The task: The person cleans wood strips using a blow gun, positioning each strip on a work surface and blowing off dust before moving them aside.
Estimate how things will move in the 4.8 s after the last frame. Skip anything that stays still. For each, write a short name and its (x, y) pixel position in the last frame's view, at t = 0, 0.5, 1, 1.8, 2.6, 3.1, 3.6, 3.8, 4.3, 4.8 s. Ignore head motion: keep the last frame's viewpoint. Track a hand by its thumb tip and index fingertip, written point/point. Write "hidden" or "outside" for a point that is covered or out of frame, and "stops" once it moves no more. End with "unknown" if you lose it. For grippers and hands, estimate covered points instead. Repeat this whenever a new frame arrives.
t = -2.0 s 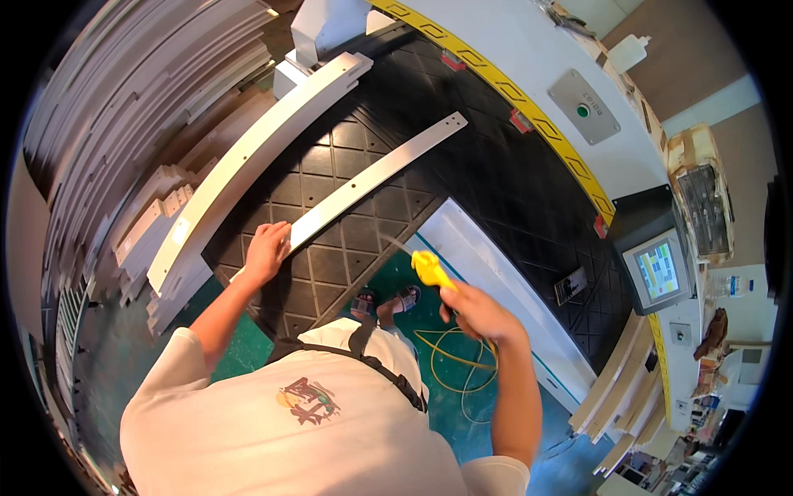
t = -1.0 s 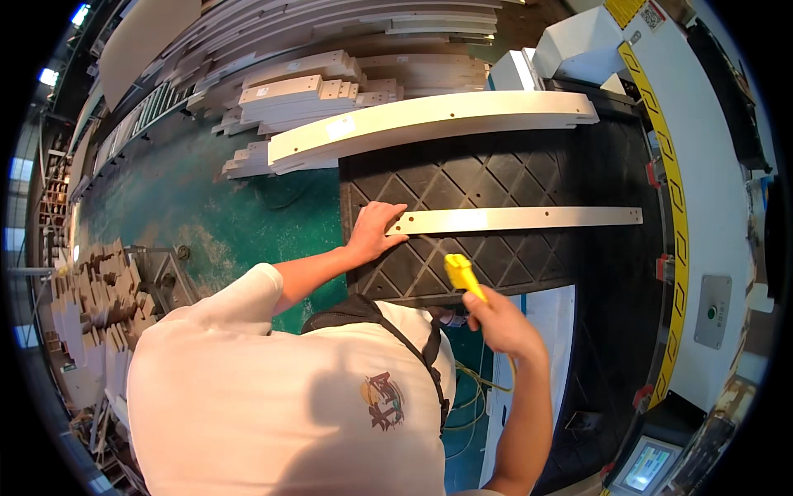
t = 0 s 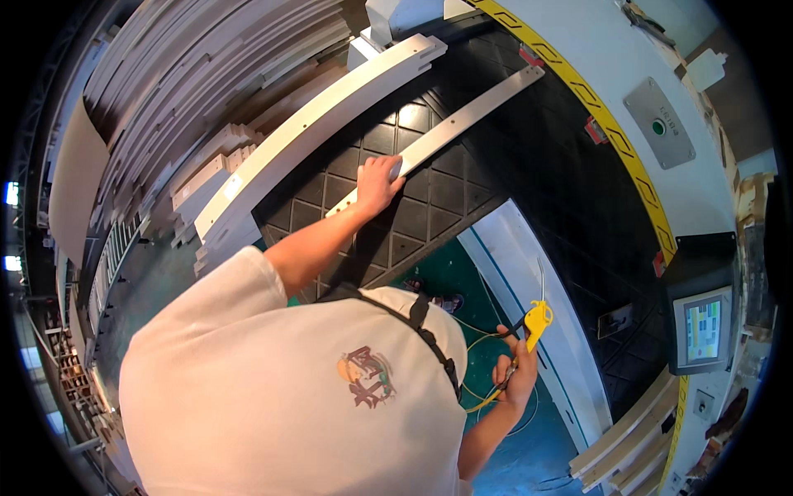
yellow air blow gun: (537, 321) (554, 319) (563, 290) (563, 250) (563, 251) (562, 249) (596, 239) (637, 215) (609, 209) (504, 314)
pale drilled wood strip: (428, 145) (443, 124) (434, 108) (430, 111) (431, 107) (432, 110) (432, 111) (432, 111) (435, 113) (443, 110)
left hand: (400, 178)/(397, 156) (414, 154)/(411, 132) (401, 141)/(402, 125) (406, 144)/(404, 128) (402, 141)/(401, 126) (405, 144)/(403, 129) (405, 144)/(403, 129) (403, 144)/(402, 129) (399, 142)/(397, 127) (406, 134)/(404, 113)
right hand: (528, 337)/(524, 321) (543, 337)/(542, 319) (552, 308)/(549, 293) (549, 274)/(547, 258) (550, 271)/(546, 260) (548, 271)/(545, 257) (566, 258)/(577, 243) (599, 230)/(616, 211) (576, 231)/(584, 218) (492, 335)/(478, 337)

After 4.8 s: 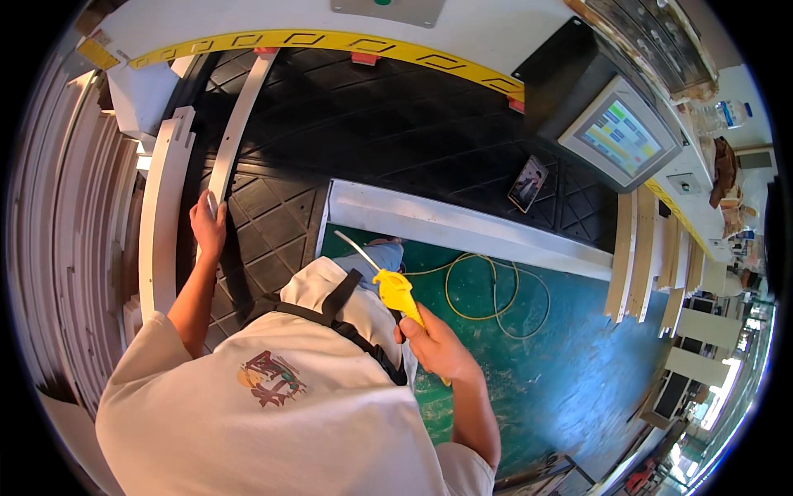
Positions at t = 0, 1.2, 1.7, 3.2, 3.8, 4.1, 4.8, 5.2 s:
yellow air blow gun: (396, 294) (449, 392) (456, 424) (400, 337) (399, 342) (403, 347) (458, 384) (415, 381)
pale drilled wood strip: (223, 165) (228, 151) (228, 151) (232, 138) stops
left hand: (224, 203)/(209, 188) (527, 160)/(509, 167) (521, 176)/(509, 172) (234, 153)/(220, 141) (233, 153)/(220, 143) (234, 153)/(222, 143) (235, 144)/(220, 136) (236, 144)/(221, 135)
right hand: (399, 323)/(394, 329) (449, 409)/(424, 382) (455, 438)/(415, 420) (412, 352)/(400, 373) (409, 357)/(397, 377) (414, 361)/(398, 380) (466, 396)/(436, 397) (430, 397)/(408, 399)

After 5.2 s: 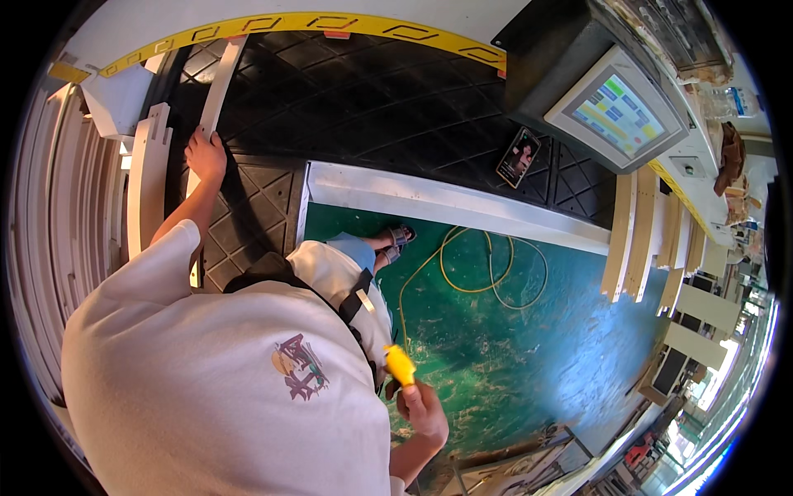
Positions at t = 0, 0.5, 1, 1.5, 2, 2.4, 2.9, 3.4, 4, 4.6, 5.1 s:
yellow air blow gun: (399, 365) (463, 353) (408, 365) (379, 279) (449, 161) (449, 139) (455, 228) (475, 357) (454, 324) (401, 249) (379, 220)
pale drilled wood strip: (204, 133) (206, 131) (207, 126) (255, 157) (308, 186) (312, 178) (335, 185) (320, 191) (196, 185) (189, 165) (185, 169)
left hand: (215, 132)/(199, 125) (215, 132)/(200, 124) (219, 119)/(203, 110) (273, 154)/(262, 131) (316, 203)/(313, 171) (316, 203)/(314, 173) (323, 203)/(327, 178) (291, 152)/(319, 143) (219, 189)/(205, 181) (217, 174)/(201, 160) (212, 173)/(197, 158)
right hand: (412, 381)/(394, 382) (464, 369)/(443, 352) (419, 380)/(397, 386) (389, 296)/(379, 311) (449, 172)/(447, 196) (451, 148)/(445, 178) (446, 249)/(436, 249) (461, 371)/(450, 360) (441, 341)/(437, 321) (389, 276)/(385, 274) (364, 255)/(370, 250)

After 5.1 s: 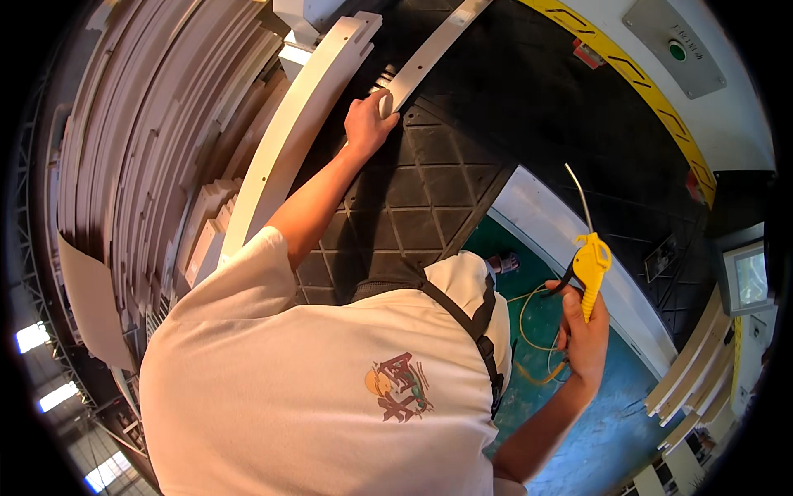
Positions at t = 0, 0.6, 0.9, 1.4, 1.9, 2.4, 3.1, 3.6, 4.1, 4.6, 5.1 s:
yellow air blow gun: (591, 265) (670, 171) (674, 139) (566, 245) (554, 307) (579, 340) (501, 440) (516, 412) (501, 395) (506, 397) (510, 400)
pale drilled wood strip: (396, 94) (394, 93) (401, 88) (397, 92) (428, 54) (472, 78) stops
left hand: (397, 116)/(387, 92) (394, 116)/(385, 94) (394, 115)/(387, 97) (395, 117)/(386, 99) (437, 76)/(420, 55) (634, 213)/(633, 202) (656, 237)/(644, 231) (647, 248)/(643, 235) (646, 253)/(644, 236) (652, 243)/(645, 233) (648, 246)/(644, 234)
right hand: (569, 291)/(562, 285) (622, 201)/(634, 164) (629, 173)/(635, 145) (551, 271)/(546, 260) (545, 329)/(538, 323) (557, 351)/(564, 327) (497, 450)/(503, 424) (519, 428)/(497, 404) (503, 409)/(483, 392) (512, 415)/(489, 389) (512, 416)/(491, 392)

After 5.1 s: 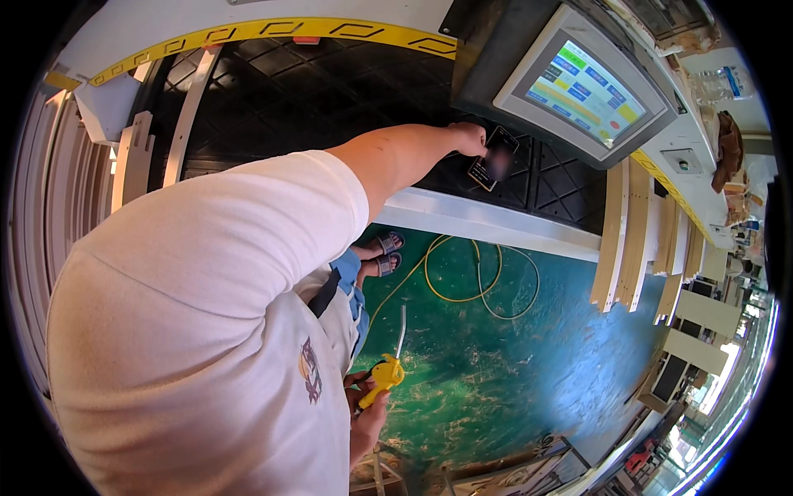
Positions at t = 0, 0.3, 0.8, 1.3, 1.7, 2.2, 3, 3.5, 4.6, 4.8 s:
yellow air blow gun: (385, 376) (397, 380) (389, 378) (384, 376) (405, 387) (378, 359) (342, 254) (402, 144) (336, 272) (472, 248)
pale drilled wood strip: (178, 140) (178, 140) (178, 140) (178, 140) (178, 140) (180, 130) (204, 166) (238, 204) (230, 192) (224, 202)
left hand: (486, 156)/(479, 146) (486, 157)/(478, 147) (487, 162)/(478, 147) (491, 148)/(480, 142) (451, 136)/(449, 135) (203, 113)/(192, 103) (247, 158)/(239, 135) (277, 210)/(270, 179) (257, 177)/(269, 185) (262, 163)/(276, 181)
right hand: (392, 391)/(364, 375) (405, 396)/(372, 379) (392, 394)/(365, 380) (388, 393)/(362, 381) (411, 400)/(382, 389) (399, 370)/(377, 371) (355, 267)/(348, 281) (405, 151)/(407, 180) (364, 268)/(353, 288) (468, 265)/(432, 266)

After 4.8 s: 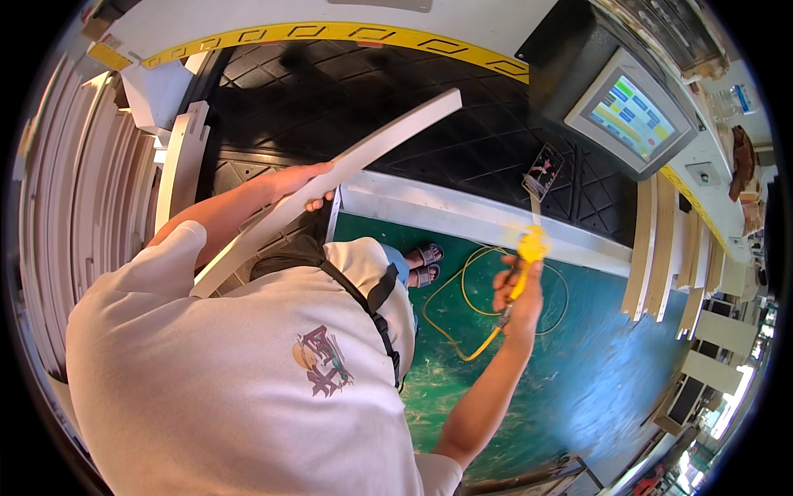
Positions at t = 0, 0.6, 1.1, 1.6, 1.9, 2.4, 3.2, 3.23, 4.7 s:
yellow air blow gun: (532, 248) (447, 318) (538, 231) (381, 196) (405, 245) (429, 272) (412, 265) (412, 268) (400, 188)
pale drilled wood strip: (316, 187) (392, 119) (386, 107) (375, 102) (402, 78) hidden hidden hidden hidden
pale drilled wood strip: (172, 174) (172, 174) (172, 174) (172, 174) (172, 174) (172, 174) (172, 174) (172, 174) (272, 266)
left hand: (332, 162)/(343, 181) (418, 126)/(410, 105) (389, 128)/(387, 102) (404, 136)/(385, 105) (410, 102)/(394, 74) (422, 57)/(409, 34) (429, 59)/(417, 43) (428, 59)/(416, 42) (292, 280)/(270, 255)
right hand: (529, 262)/(495, 264) (441, 330)/(430, 319) (525, 233)/(508, 230) (376, 211)/(368, 222) (399, 265)/(386, 258) (420, 286)/(407, 282) (407, 281)/(397, 271) (406, 284)/(397, 274) (395, 216)/(402, 227)

